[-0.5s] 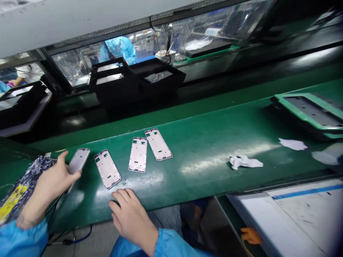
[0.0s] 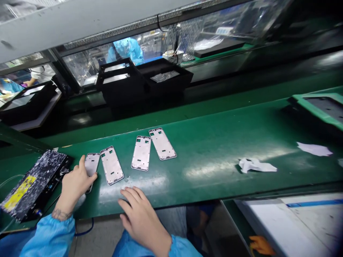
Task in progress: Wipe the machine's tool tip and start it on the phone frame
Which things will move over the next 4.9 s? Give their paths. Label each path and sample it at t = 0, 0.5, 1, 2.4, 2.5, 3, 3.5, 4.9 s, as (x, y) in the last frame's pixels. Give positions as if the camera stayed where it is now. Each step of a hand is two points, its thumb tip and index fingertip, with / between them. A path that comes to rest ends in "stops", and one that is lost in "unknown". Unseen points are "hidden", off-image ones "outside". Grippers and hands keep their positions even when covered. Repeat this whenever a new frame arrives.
right hand: (123, 212)/(120, 201) (252, 181)/(247, 176) outside unknown

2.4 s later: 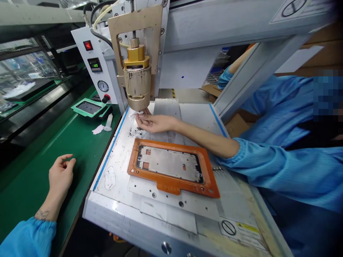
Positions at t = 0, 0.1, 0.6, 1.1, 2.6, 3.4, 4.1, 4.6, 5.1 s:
right hand: (142, 116)/(141, 111) (144, 115)/(142, 109) (142, 113)/(141, 115) (142, 116)/(139, 118) (139, 117)/(142, 114) stops

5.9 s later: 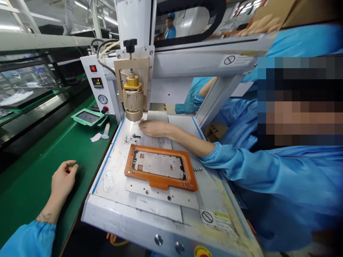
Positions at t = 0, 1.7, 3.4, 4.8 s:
right hand: (144, 129)/(147, 129) outside outside outside

